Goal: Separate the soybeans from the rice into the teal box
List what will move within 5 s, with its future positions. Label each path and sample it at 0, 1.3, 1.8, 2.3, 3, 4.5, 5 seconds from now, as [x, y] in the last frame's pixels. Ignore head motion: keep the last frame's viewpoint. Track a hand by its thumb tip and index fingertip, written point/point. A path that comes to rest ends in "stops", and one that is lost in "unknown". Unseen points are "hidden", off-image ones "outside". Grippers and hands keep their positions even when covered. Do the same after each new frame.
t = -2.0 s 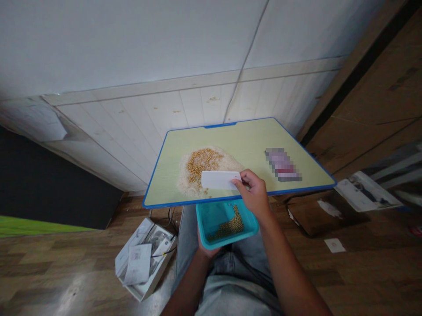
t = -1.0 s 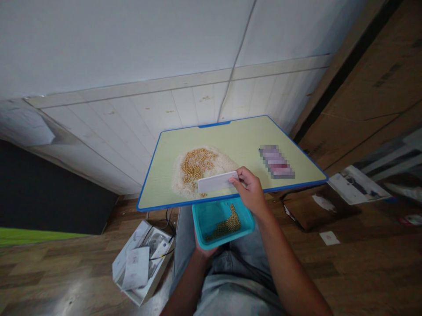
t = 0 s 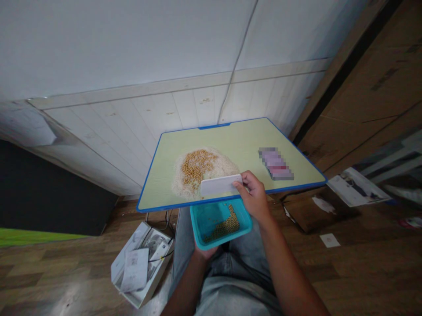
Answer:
white plastic card: [221, 185] [217, 187] [231, 172] [222, 160] [212, 167] [215, 178] [218, 182]
right hand: [231, 181]/[239, 186] [224, 190]/[236, 197] [236, 174]/[246, 180] [230, 162]/[232, 164] [222, 164]/[221, 166] [224, 173]/[226, 176] [225, 175]/[229, 179]

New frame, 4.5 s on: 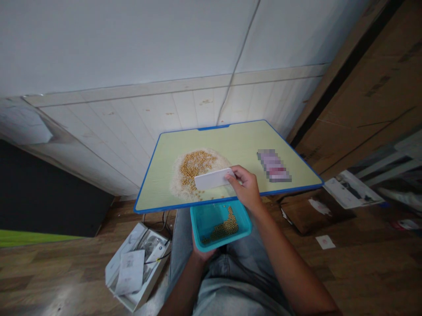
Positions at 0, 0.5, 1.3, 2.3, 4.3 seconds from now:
white plastic card: [214, 179] [217, 183] [220, 187] [219, 188] [215, 176]
right hand: [223, 174]/[225, 177] [225, 177]/[228, 180] [229, 183]/[230, 186] [228, 183]/[230, 186] [225, 175]/[225, 177]

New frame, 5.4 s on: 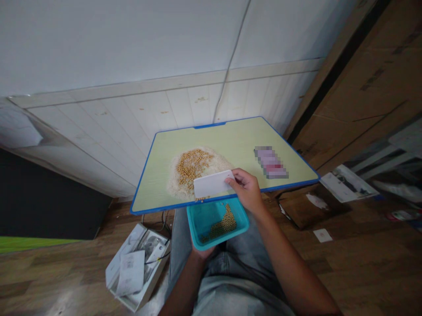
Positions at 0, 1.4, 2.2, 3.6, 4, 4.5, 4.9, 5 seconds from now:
white plastic card: [214, 184] [207, 184] [212, 182] [216, 184] [210, 188] [230, 174] [223, 174] [219, 177]
right hand: [222, 179]/[225, 181] [217, 180]/[218, 185] [221, 178]/[223, 181] [224, 180]/[226, 182] [219, 186]/[220, 189] [238, 174]/[243, 179] [228, 177]/[234, 183] [227, 178]/[233, 183]

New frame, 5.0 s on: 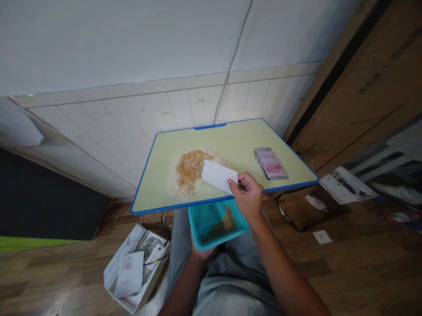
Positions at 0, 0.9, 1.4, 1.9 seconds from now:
white plastic card: [220, 177] [199, 180] [214, 179] [199, 165]
right hand: [228, 179]/[233, 184] [205, 184]/[213, 189] [219, 182]/[229, 189] [207, 165]/[207, 163]

